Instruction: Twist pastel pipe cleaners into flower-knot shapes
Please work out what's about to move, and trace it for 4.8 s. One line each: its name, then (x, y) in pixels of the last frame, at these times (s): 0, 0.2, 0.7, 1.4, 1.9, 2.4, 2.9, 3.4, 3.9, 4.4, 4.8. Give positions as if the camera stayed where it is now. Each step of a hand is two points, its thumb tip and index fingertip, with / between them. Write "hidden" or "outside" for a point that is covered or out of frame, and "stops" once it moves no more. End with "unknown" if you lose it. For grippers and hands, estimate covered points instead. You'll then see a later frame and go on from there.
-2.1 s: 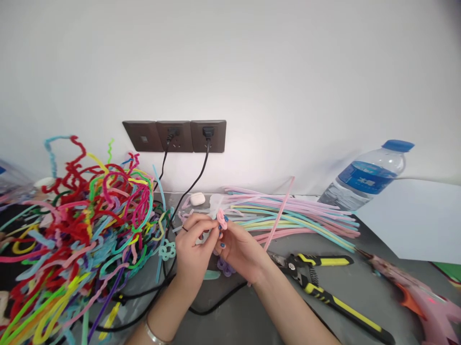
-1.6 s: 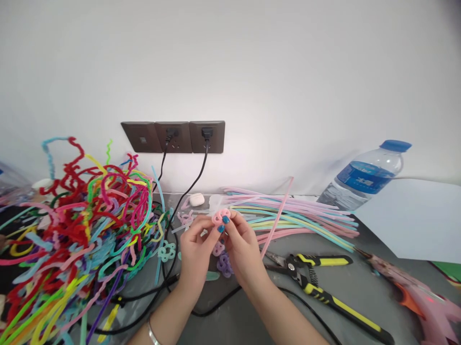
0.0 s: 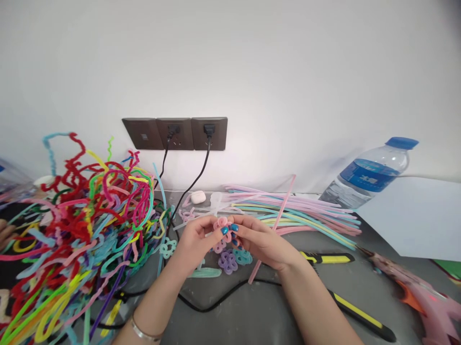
pink pipe cleaner flower knot: (225, 227) (224, 231) (228, 225) (222, 226) (220, 222) (220, 215) (223, 219) (220, 216) (218, 216) (225, 223) (224, 222)
left hand: (229, 225)/(227, 231) (230, 233)/(225, 238) (230, 224)/(230, 228) (224, 222)/(223, 226) (221, 223)/(212, 212) (223, 220)/(217, 210) (224, 219)/(218, 213) (225, 218)/(226, 217) (223, 216)/(222, 215) (222, 219)/(221, 219) (219, 220)/(219, 222)
right hand: (231, 225)/(222, 229) (230, 228)/(224, 233) (234, 223)/(233, 227) (224, 220)/(224, 228) (226, 221)/(224, 217) (230, 216)/(226, 219) (230, 212)/(228, 221) (228, 218)/(224, 222) (230, 216)/(226, 224) (228, 212)/(230, 223) (225, 217)/(225, 222)

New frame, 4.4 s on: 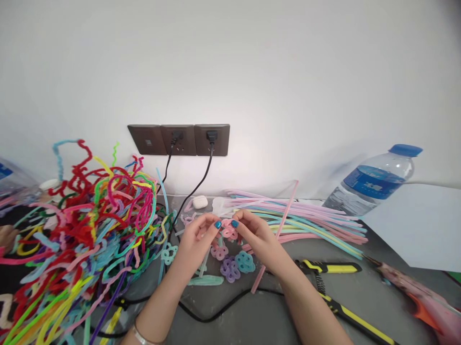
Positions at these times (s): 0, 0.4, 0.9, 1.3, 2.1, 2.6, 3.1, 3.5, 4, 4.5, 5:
pink pipe cleaner flower knot: (228, 229) (227, 229) (227, 225) (225, 230) (223, 229) (224, 231) (229, 237) (230, 240) (226, 231) (228, 236) (227, 236)
left hand: (224, 226)/(224, 225) (222, 226)/(221, 228) (224, 225)/(223, 234) (221, 225)/(220, 228) (226, 226)/(228, 225) (226, 226)/(227, 227) (231, 234)/(230, 238) (234, 239)/(230, 244) (229, 229)/(226, 229) (233, 235)/(220, 231) (230, 233)/(217, 228)
right hand: (231, 219)/(233, 229) (229, 223)/(228, 229) (231, 217)/(232, 226) (228, 223)/(229, 227) (230, 227)/(228, 228) (233, 232)/(229, 234) (230, 226)/(233, 234) (228, 229)/(232, 238) (229, 224)/(232, 233) (231, 232)/(237, 238) (231, 230)/(233, 240)

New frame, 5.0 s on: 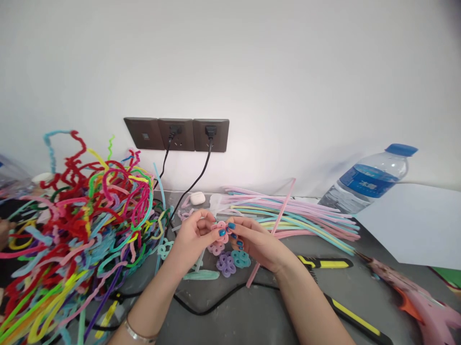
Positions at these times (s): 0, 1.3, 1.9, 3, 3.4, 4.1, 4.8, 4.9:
left hand: (227, 229)/(214, 223) (225, 224)/(223, 223) (226, 230)/(224, 228) (228, 232)/(225, 231) (227, 229)/(223, 227) (219, 220)/(221, 227) (223, 220)/(223, 227) (224, 221)/(225, 229)
right hand: (227, 226)/(230, 235) (226, 217)/(227, 226) (230, 221)/(231, 231) (230, 225)/(233, 237) (226, 219)/(227, 223) stops

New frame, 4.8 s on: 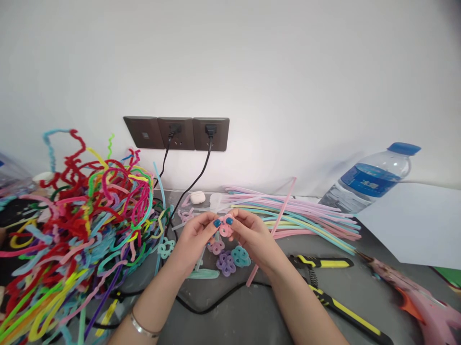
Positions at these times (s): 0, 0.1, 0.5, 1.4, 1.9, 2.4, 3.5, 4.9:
left hand: (223, 219)/(223, 226) (224, 221)/(225, 228) (223, 219)/(222, 221) (218, 216)/(216, 212) (225, 226)/(220, 223) (223, 219)/(222, 223) (223, 220)/(222, 219) (227, 220)/(218, 225)
right hand: (226, 217)/(226, 223) (226, 217)/(226, 223) (227, 216)/(229, 221) (223, 218)/(224, 224) (227, 219)/(231, 228) (224, 219)/(227, 226) (231, 211)/(228, 213) (227, 217)/(229, 226)

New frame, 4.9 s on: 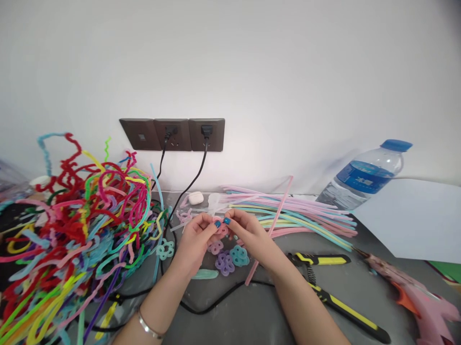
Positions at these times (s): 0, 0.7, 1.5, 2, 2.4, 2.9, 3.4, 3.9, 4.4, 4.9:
left hand: (225, 220)/(216, 225) (228, 226)/(224, 224) (224, 220)/(226, 225) (228, 226)/(227, 227) (231, 228)/(229, 232) (225, 222)/(226, 223) (224, 220)/(223, 222) (225, 222)/(221, 221) (222, 220)/(220, 227) (223, 223)/(223, 230)
right hand: (224, 217)/(226, 226) (225, 220)/(228, 228) (225, 220)/(229, 226) (228, 220)/(230, 229) (231, 223)/(230, 232) (229, 217)/(230, 225) stops

